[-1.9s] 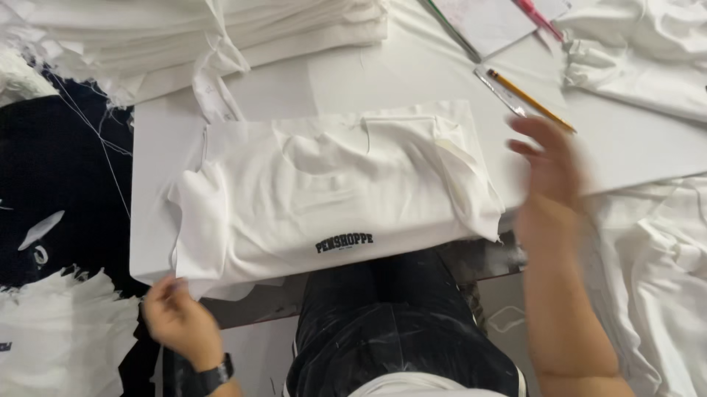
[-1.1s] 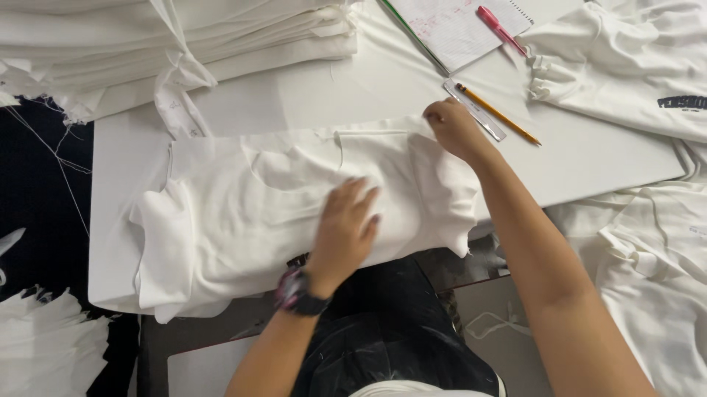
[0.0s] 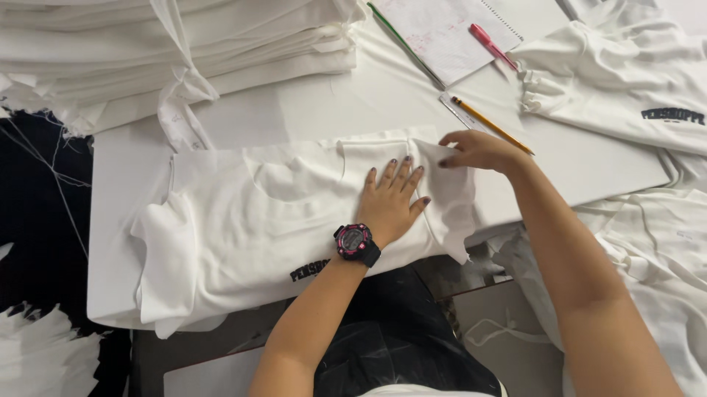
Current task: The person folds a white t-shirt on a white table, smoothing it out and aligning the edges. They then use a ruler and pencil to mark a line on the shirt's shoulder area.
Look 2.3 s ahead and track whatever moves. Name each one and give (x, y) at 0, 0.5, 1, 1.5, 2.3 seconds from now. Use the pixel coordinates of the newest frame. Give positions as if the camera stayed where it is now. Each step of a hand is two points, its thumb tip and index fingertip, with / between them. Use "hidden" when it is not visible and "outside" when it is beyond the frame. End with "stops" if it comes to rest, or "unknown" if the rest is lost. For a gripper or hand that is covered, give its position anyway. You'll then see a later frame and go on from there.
left hand: (431, 203)/(422, 173) (431, 205)/(422, 174) (387, 182)/(360, 156) (432, 181)/(422, 144) (427, 189)/(424, 157)
right hand: (435, 171)/(438, 151) (462, 153)/(465, 127) (419, 177)/(421, 151) (473, 174)/(478, 156) (502, 191)/(507, 169)

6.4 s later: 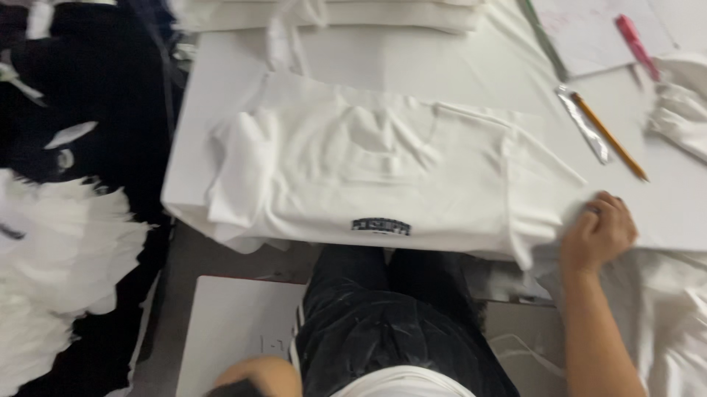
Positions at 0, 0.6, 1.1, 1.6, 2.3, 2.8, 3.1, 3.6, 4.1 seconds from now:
white Penshoppe t-shirt: (381, 184) (381, 184) (381, 184) (389, 175) (392, 171) (392, 172) (393, 170) (394, 169) (388, 168)
right hand: (595, 224)/(588, 214) (607, 221)/(599, 207) (610, 216)/(601, 203) (608, 214)/(598, 199) stops

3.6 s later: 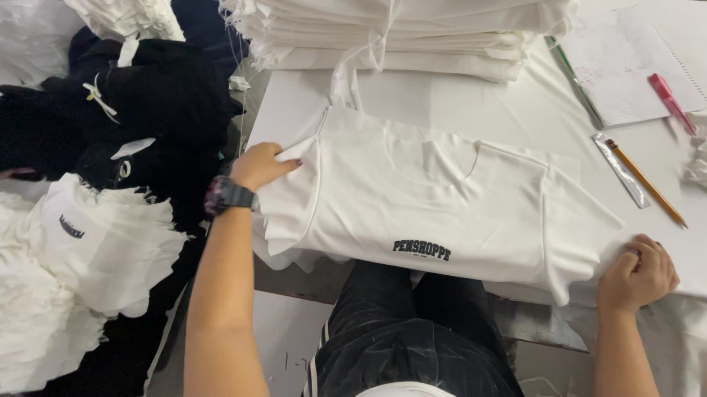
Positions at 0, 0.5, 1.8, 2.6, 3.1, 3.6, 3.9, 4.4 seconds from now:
left hand: (304, 166)/(284, 166) (267, 170)/(265, 172) (361, 173)/(356, 146) (408, 173)/(400, 144) (405, 175)/(399, 147) (405, 176)/(396, 147) (402, 176)/(393, 147) (403, 178)/(395, 141)
right hand: (640, 261)/(627, 246) (640, 261)/(626, 246) (639, 259)/(629, 243) (637, 263)/(626, 247) (637, 263)/(627, 248) (631, 261)/(630, 250) (625, 263)/(627, 248) (631, 261)/(628, 247)

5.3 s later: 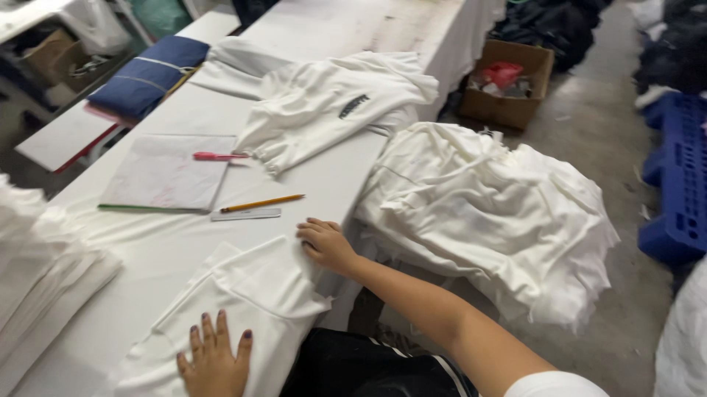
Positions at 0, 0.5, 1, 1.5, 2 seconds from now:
left hand: (251, 336)/(223, 313) (236, 367)/(195, 348) outside outside outside

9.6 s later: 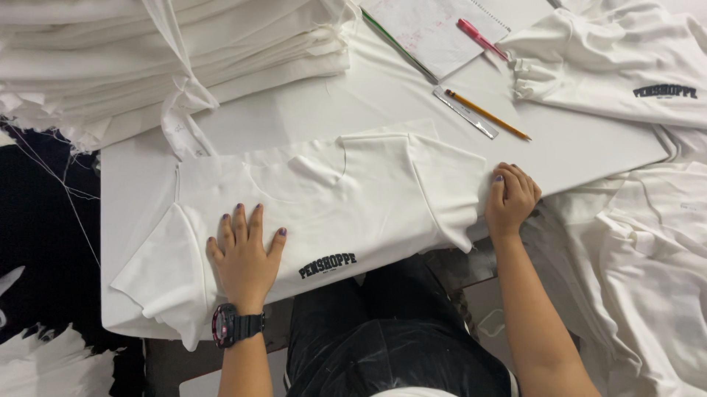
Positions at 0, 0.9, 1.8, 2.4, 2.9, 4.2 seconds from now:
left hand: (284, 235)/(260, 214) (285, 235)/(260, 214) (283, 233)/(259, 214) (283, 233)/(259, 214) (283, 233)/(260, 214) (243, 303)/(245, 282)
right hand: (500, 174)/(494, 170) (492, 226)/(493, 220) (460, 256)/(460, 245) (468, 248)/(465, 246) (480, 238)/(473, 248) (450, 251)/(452, 229)

